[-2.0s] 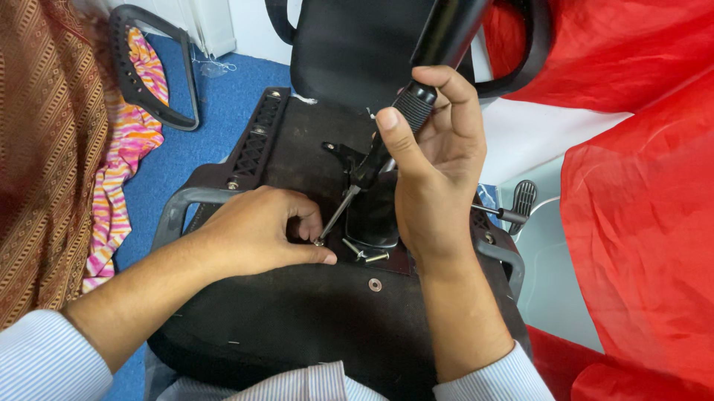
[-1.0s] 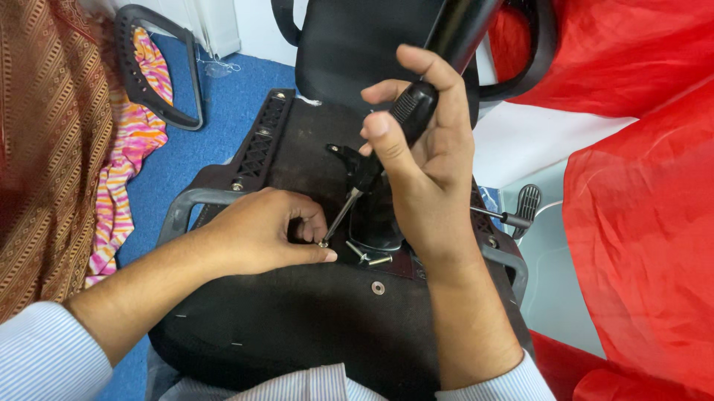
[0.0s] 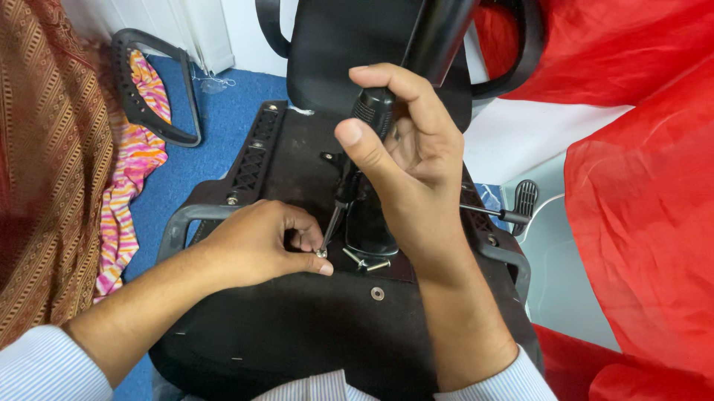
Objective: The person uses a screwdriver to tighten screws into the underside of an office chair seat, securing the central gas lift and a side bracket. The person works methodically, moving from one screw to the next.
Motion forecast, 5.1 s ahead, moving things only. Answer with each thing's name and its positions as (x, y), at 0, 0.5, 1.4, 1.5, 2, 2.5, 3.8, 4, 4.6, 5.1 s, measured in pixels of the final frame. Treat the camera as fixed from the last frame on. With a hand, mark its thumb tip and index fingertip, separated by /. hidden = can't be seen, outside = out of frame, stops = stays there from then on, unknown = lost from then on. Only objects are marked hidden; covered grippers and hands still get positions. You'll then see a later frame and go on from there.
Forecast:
black-handled screwdriver: (351, 173) (353, 174) (351, 171) (349, 168) (353, 170) (350, 172) (361, 176) (366, 172) (368, 176) (370, 169)
right hand: (345, 123)/(358, 68) (342, 119)/(359, 72) (342, 112)/(355, 63) (363, 119)/(368, 66) (378, 111)/(370, 74) (360, 106)/(354, 70) (353, 118)/(366, 77) (383, 120)/(376, 78) (348, 143)/(364, 70) (367, 138)/(393, 56)

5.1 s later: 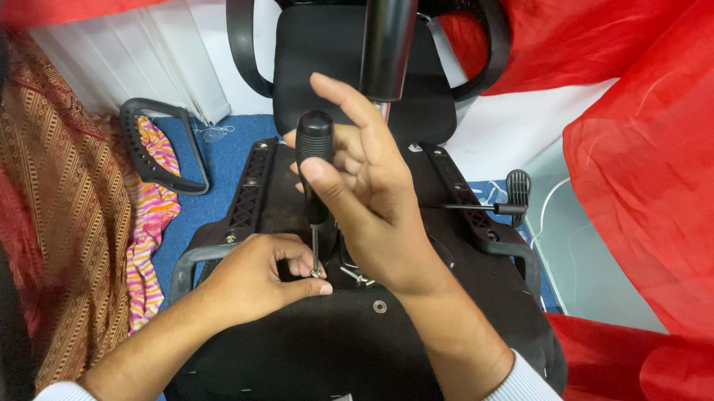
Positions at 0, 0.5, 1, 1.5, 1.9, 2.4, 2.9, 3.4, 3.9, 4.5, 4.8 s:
black-handled screwdriver: (316, 194) (331, 192) (333, 192) (345, 186) (344, 188) (341, 191) (345, 193) (347, 193) (363, 183) (467, 164) (476, 163)
silver screw: (316, 273) (312, 277) (314, 278) (310, 276) (310, 278) (312, 280) (313, 276) (312, 279) (303, 266) (351, 279) (362, 280)
left hand: (326, 292)/(319, 277) (328, 294)/(314, 279) (330, 295)/(304, 282) (330, 291)/(308, 279) (330, 292)/(296, 279) (335, 296)/(298, 281) (335, 293)/(295, 279) (330, 296)/(304, 286) (327, 281)/(288, 273) (374, 296)/(372, 281) (382, 296)/(378, 284)
right hand: (303, 167)/(315, 87) (336, 165)/(338, 101) (308, 176)/(326, 98) (288, 190)/(341, 93) (325, 171)/(356, 96) (328, 177)/(360, 113) (317, 182)/(361, 113) (322, 178)/(365, 99) (384, 162)/(419, 98) (542, 140)/(559, 113) (548, 143)/(563, 119)

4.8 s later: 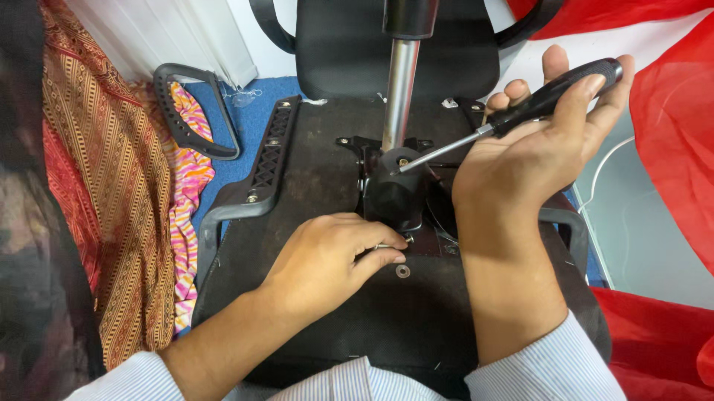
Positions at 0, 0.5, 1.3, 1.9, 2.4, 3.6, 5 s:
black-handled screwdriver: (511, 118) (509, 138) (493, 136) (490, 124) (506, 73) (265, 76) (218, 132)
silver screw: (383, 246) (387, 253) (394, 264) stops
left hand: (398, 258)/(395, 246) (403, 260)/(409, 243) (395, 256)/(394, 247) (309, 197)/(304, 169) (334, 231)/(334, 216) (318, 222)/(317, 208) (275, 217)/(231, 185)
right hand: (600, 88)/(622, 60) (595, 93)/(605, 63) (576, 78)/(584, 46) (574, 80)/(527, 42) outside (239, 38)/(248, 24) (197, 92)/(181, 55)

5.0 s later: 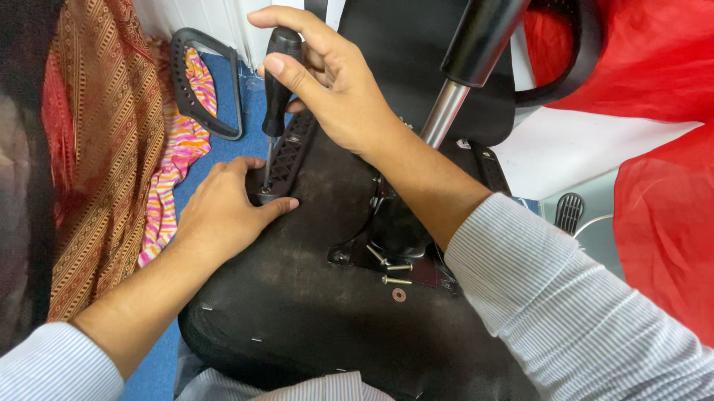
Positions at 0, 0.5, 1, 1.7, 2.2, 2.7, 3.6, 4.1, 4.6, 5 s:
left hand: (293, 206)/(252, 163) (292, 205)/(252, 164) (293, 207)/(266, 180) (294, 205)/(267, 180) (267, 146)/(275, 137) (272, 124)/(278, 108) (280, 121)/(269, 107) (272, 118)/(279, 112) (237, 113)/(256, 104) (252, 156)/(264, 128)
right hand: (270, 67)/(262, 26) (263, 61)/(252, 25) (260, 63)/(245, 19) (265, 76)/(249, 23) (265, 67)/(251, 15) (270, 70)/(250, 13) (266, 77)/(260, 16) (275, 70)/(272, 16) (285, 65)/(269, 21) (278, 76)/(272, 30)

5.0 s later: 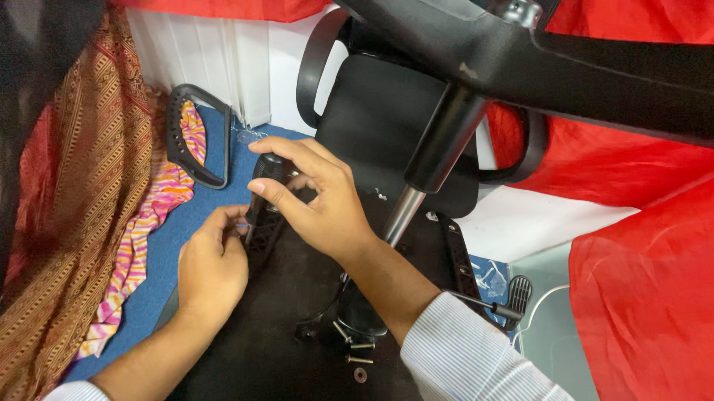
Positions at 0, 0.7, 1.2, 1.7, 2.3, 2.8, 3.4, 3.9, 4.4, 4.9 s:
left hand: (231, 233)/(245, 207) (237, 250)/(255, 238) (250, 260)/(261, 238) (270, 260)/(257, 234) (271, 269)/(237, 259) stops
right hand: (256, 185)/(254, 148) (268, 183)/(258, 148) (259, 186)/(257, 146) (259, 187)/(256, 149) (261, 195)/(257, 155) (258, 191)/(250, 155) (264, 197)/(262, 160) (262, 193)/(257, 153) (270, 184)/(257, 143) (270, 178)/(256, 143)

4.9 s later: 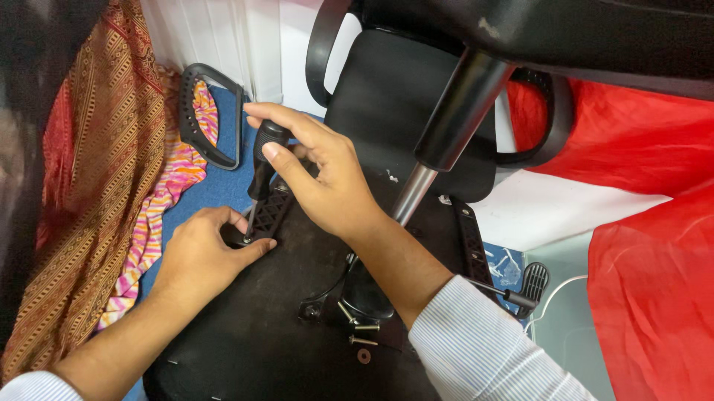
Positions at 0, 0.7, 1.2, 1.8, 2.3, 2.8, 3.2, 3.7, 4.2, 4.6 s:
right hand: (265, 147)/(250, 107) (259, 161)/(253, 129) (256, 162)/(249, 117) (256, 161)/(253, 122) (261, 158)/(254, 119) (262, 148)/(251, 110) (264, 147)/(263, 108) (260, 156)/(255, 117) (260, 158)/(253, 117) (265, 149)/(252, 104)

